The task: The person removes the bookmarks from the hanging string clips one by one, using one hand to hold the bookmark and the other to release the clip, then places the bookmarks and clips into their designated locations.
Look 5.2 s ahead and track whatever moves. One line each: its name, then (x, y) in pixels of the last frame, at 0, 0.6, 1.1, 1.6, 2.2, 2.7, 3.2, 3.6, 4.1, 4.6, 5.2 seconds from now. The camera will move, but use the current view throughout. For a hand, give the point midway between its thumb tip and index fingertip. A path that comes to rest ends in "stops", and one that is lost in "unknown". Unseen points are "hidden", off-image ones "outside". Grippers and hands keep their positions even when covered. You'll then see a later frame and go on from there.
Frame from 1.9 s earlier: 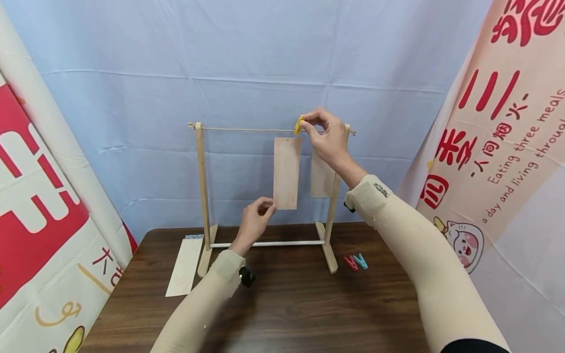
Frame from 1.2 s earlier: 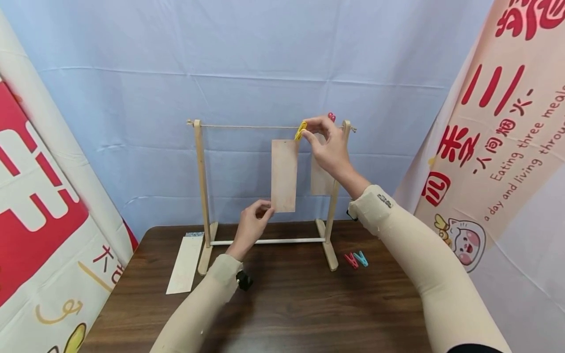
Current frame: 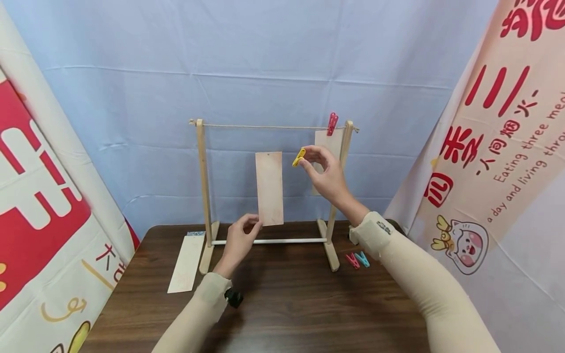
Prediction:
light wooden bookmark: (270, 188) (266, 193) (259, 199) (256, 205) (253, 208) (250, 213) (243, 218) (238, 223) (229, 228) (217, 233) (204, 237)
yellow clothespin: (299, 158) (301, 171) (304, 181) (305, 192) (309, 202) (312, 209) (314, 216) (318, 219) (323, 224) (328, 230) (335, 235)
left hand: (269, 221) (264, 225) (258, 230) (254, 236) (251, 240) (248, 245) (240, 249) (236, 254) (226, 260) (214, 265) (201, 268)
right hand: (307, 156) (309, 168) (311, 179) (313, 190) (316, 200) (319, 208) (322, 214) (326, 217) (331, 222) (335, 228) (343, 233)

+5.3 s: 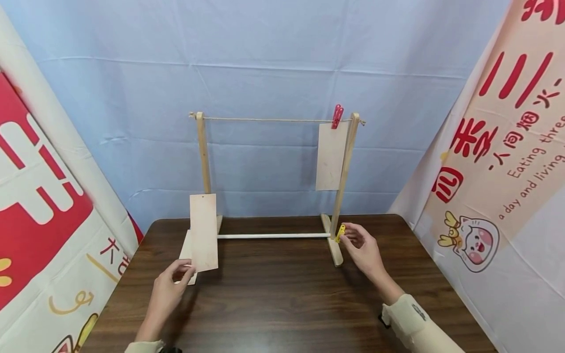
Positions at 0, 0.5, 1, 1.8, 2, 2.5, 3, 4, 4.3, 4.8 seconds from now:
light wooden bookmark: (204, 232) (192, 237) (185, 242) (179, 250) (179, 252) (180, 256) (181, 260) (182, 264) stops
yellow clothespin: (341, 232) (349, 238) (350, 244) (357, 250) (357, 253) (359, 256) (361, 261) (363, 265) stops
left hand: (201, 265) (189, 271) (181, 275) (173, 281) (174, 281) (173, 283) (173, 285) (171, 288) (173, 287) (175, 285)
right hand: (348, 230) (355, 235) (357, 241) (364, 247) (363, 250) (365, 255) (368, 260) (371, 264) stops

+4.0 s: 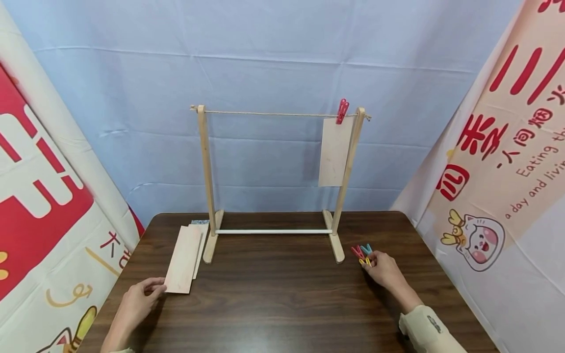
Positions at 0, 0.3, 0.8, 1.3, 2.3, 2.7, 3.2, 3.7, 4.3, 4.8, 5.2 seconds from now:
left hand: (173, 282) (174, 282) (177, 280) (177, 280) (177, 279) (177, 280) (177, 280) (177, 279) (181, 271) (189, 263) (197, 258)
right hand: (373, 262) (372, 262) (371, 263) (370, 263) (371, 259) (372, 253) (371, 249) (370, 245) (369, 239) (367, 235) (367, 231)

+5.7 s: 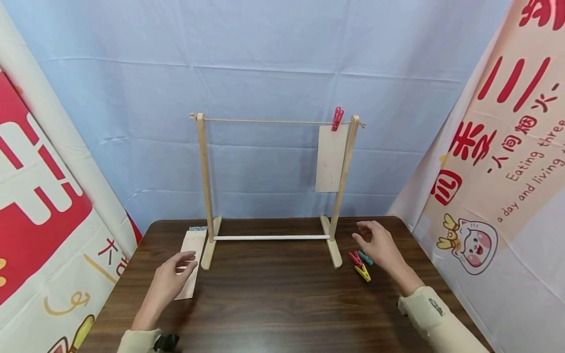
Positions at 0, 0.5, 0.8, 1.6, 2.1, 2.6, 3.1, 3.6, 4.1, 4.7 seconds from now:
left hand: (203, 257) (215, 250) (222, 247) (238, 236) (253, 229) (261, 219) (270, 214) (279, 211) (290, 207) (298, 200)
right hand: (362, 229) (362, 224) (361, 220) (359, 208) (357, 198) (357, 188) (360, 178) (362, 165) (362, 156) (366, 142)

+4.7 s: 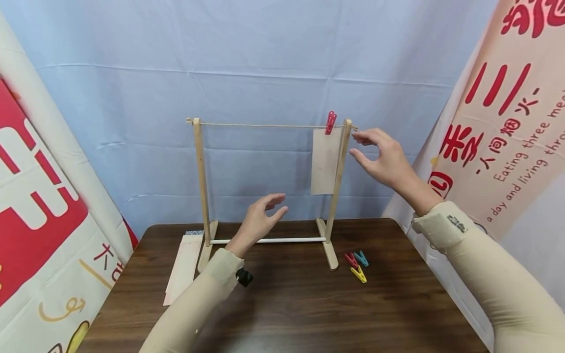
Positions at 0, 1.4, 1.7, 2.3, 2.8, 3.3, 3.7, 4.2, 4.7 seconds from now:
left hand: (293, 202) (308, 196) (311, 195) (316, 195) stops
right hand: (359, 145) (347, 119) (343, 119) stops

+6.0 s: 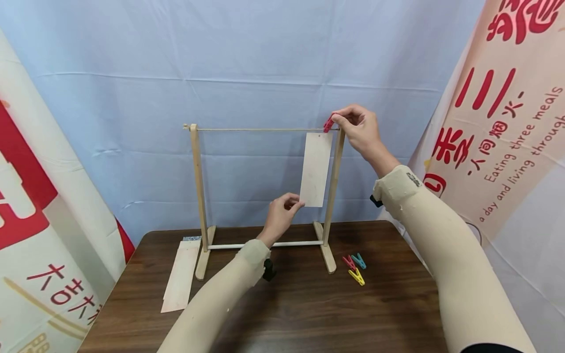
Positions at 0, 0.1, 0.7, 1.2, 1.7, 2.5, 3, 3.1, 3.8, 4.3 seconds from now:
light wooden bookmark: (315, 170) (314, 171) (308, 175) (305, 181) (302, 185) (285, 192) (277, 194) (275, 194) (269, 199) (265, 202)
red clothespin: (329, 124) (329, 123) (333, 121) (338, 122) (339, 130) (332, 157) (329, 171) (330, 173) (329, 186) (331, 195)
left hand: (310, 202) (309, 202) (305, 207) (301, 212) (297, 216) (285, 224) (278, 227) (276, 227) (269, 232) (266, 235)
right hand: (339, 116) (339, 116) (343, 114) (347, 118) (349, 128) (341, 154) (339, 167) (339, 170) (338, 183) (340, 192)

